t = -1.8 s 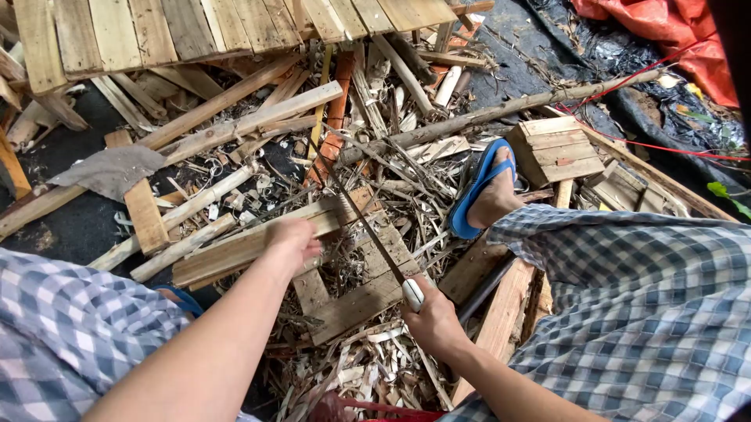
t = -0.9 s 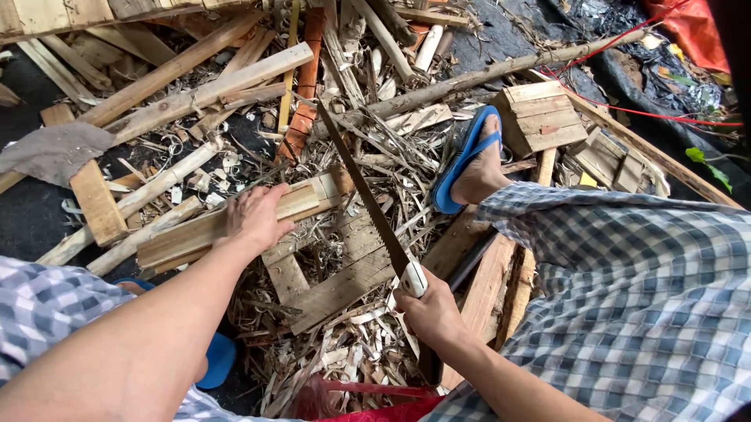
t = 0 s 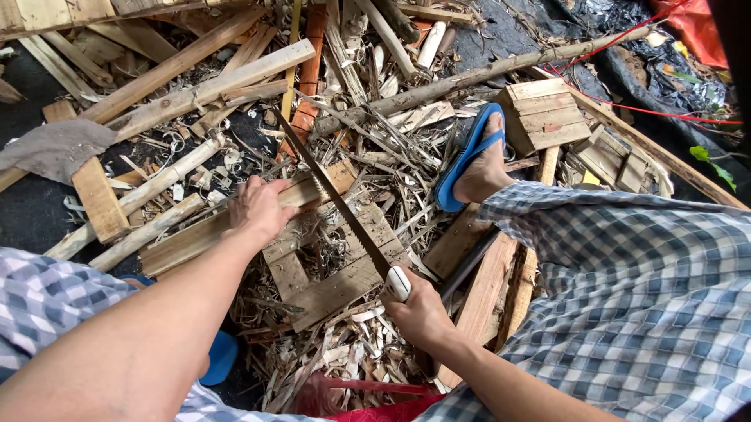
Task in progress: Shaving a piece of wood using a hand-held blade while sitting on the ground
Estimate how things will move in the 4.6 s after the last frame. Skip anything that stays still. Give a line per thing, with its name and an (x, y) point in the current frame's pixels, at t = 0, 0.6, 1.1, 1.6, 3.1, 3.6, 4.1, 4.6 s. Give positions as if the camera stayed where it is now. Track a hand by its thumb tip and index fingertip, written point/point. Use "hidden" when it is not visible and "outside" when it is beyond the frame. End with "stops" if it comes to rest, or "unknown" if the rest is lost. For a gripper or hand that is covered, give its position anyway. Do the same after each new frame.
hand saw with white and black handle: (361, 234) (360, 235) (353, 238) (352, 234) (356, 238) (354, 233) (361, 252) (366, 254)
left hand: (292, 211)/(288, 184) (295, 194)/(290, 202) (279, 192)/(291, 184) (283, 201)/(289, 192) (270, 219)/(282, 181) (273, 214)/(287, 182) (271, 215)/(282, 184) (291, 230)/(281, 188)
right hand: (387, 303)/(385, 293) (386, 300)/(382, 288) (376, 301)/(372, 285) (369, 292)/(367, 280) (385, 292)/(382, 291) (378, 285)/(374, 281) (386, 305)/(385, 285) (404, 327)/(391, 290)

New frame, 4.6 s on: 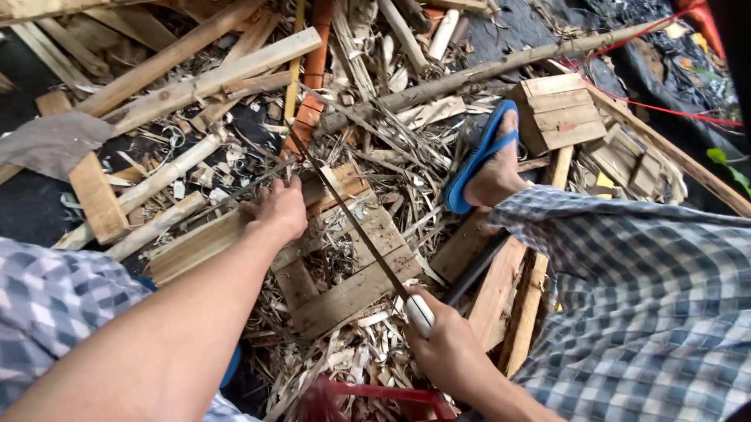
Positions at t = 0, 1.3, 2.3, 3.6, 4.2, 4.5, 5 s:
hand saw with white and black handle: (378, 256) (373, 258) (365, 243) (370, 186) (371, 240) (368, 250) (370, 254)
left hand: (298, 226)/(288, 182) (262, 220)/(281, 178) (283, 215)/(285, 187) (296, 210)/(287, 180) (290, 214)/(293, 177) (294, 213)/(292, 200) (289, 211)/(296, 207)
right hand: (417, 333)/(403, 294) (408, 327)/(393, 292) (392, 305)/(384, 278) (382, 253)/(380, 241) (399, 304)/(397, 297) (401, 312)/(388, 272) (401, 319)/(389, 271)

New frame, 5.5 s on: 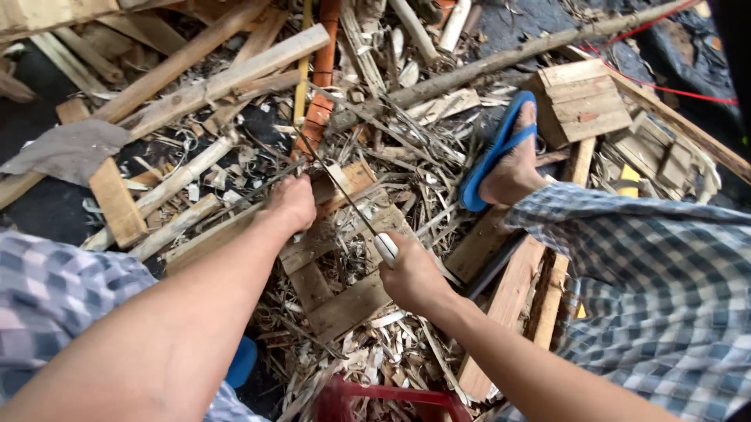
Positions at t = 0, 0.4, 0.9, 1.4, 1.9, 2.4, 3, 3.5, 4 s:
hand saw with white and black handle: (359, 212) (351, 208) (356, 205) (360, 214) (362, 217) (371, 246) (380, 188) (386, 236) (385, 231)
long pale wooden plank with orange-brown end: (270, 218) (265, 219) (278, 219) (279, 217) (277, 214) (268, 220) (267, 213) (270, 210) (271, 201)
left hand: (306, 208)/(302, 190) (306, 204)/(305, 190) (308, 195)/(311, 193) (301, 206)/(307, 198) (301, 203)/(310, 195) (304, 201)/(305, 190) (319, 211)/(302, 185) (264, 170)/(228, 149) (186, 250)/(190, 255)
right hand: (377, 268)/(371, 241) (371, 262)/(370, 238) (370, 257)/(367, 237) (391, 274)/(379, 238) (387, 277)/(379, 239) (388, 298)/(381, 264) (389, 263)/(387, 226) (411, 308)/(404, 274) (418, 303)/(405, 288)

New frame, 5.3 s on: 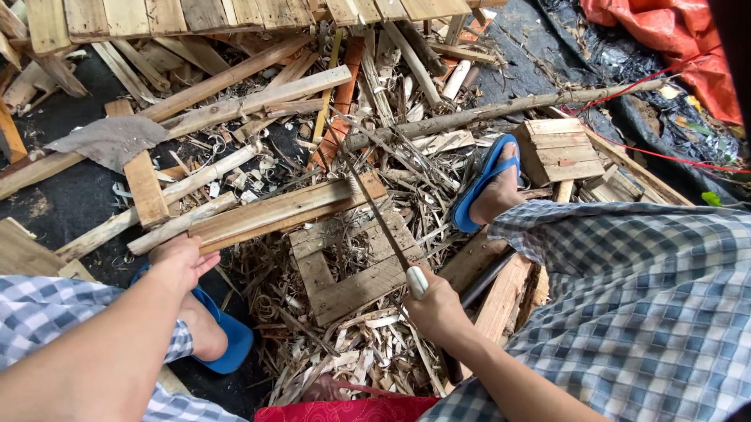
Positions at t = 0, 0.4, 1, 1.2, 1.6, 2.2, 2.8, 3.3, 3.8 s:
left hand: (197, 242)/(196, 239) (198, 246)/(188, 243) (194, 245)/(176, 246) (201, 248)/(180, 249) (196, 199)/(187, 213) (328, 217)/(307, 172) (324, 211)/(311, 178) (319, 215)/(313, 193) (312, 203)/(314, 182)
right hand: (409, 305)/(402, 275) (404, 293)/(400, 265) (401, 296)/(401, 269) (396, 291)/(397, 266) (398, 297)/(399, 270) (398, 285)/(391, 258) (400, 282)/(393, 253) (402, 279)/(393, 250) (403, 287)/(398, 255)

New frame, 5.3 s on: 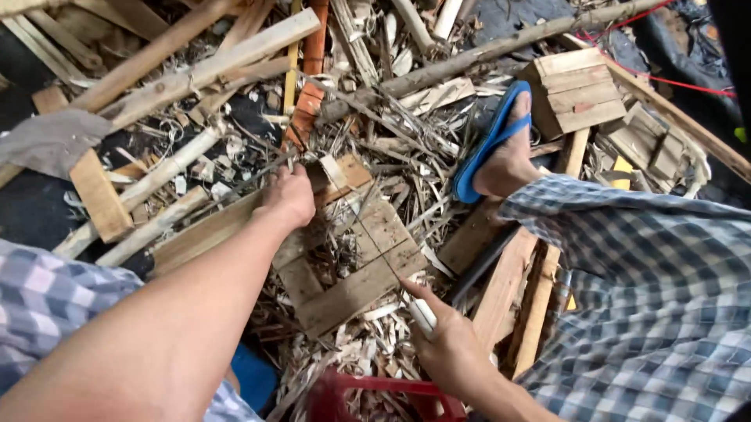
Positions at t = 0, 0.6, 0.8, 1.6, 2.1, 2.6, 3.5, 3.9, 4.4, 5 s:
hand saw with white and black handle: (385, 260) (378, 256) (352, 204) (369, 233) (363, 230) (362, 216) (372, 254) (381, 269) (376, 257) (382, 258)
left hand: (300, 207)/(291, 171) (302, 211)/(289, 175) (314, 207)/(298, 180) (291, 207)/(290, 171) (290, 207)/(282, 166) (299, 203)/(290, 174) (287, 182)/(283, 168) (287, 177)/(288, 169) (284, 192)/(290, 168) (285, 198)/(294, 156)
right hand: (405, 312)/(396, 272) (406, 319)/(391, 272) (369, 261)/(360, 227) (395, 294)/(381, 258) (383, 287)/(372, 251) (392, 277)/(381, 241) (406, 312)/(390, 273) (403, 325)/(391, 273) (402, 321)/(386, 264) (408, 330)/(394, 277)

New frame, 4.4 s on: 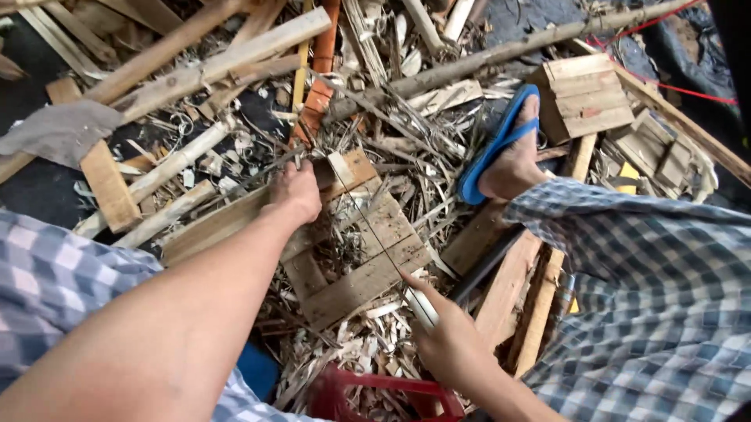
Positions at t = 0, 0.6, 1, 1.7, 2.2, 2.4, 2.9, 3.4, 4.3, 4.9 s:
hand saw with white and black handle: (387, 256) (394, 257) (401, 240) (381, 211) (371, 209) (375, 220) (400, 238) (400, 224) (420, 179) (393, 143)
long pale wooden plank with orange-brown end: (269, 209) (271, 205) (277, 205) (288, 212) (281, 218) (281, 215) (279, 206) stops
left hand: (297, 191)/(302, 168) (298, 197)/(306, 156) (304, 192)/(305, 162) (323, 213)/(314, 176) (312, 204)/(313, 173) (318, 175)/(314, 182) (305, 192)/(310, 163) (316, 185)/(309, 163) (334, 196)/(313, 164) (336, 191)/(319, 159)
right hand: (414, 319)/(398, 263) (420, 328)/(405, 275) (447, 314)/(419, 261) (404, 264)/(394, 231) (406, 268)/(384, 226) (399, 272)/(388, 235) (443, 312)/(422, 255) (437, 300)/(422, 247) (418, 257)/(423, 225) (385, 193)/(390, 199)

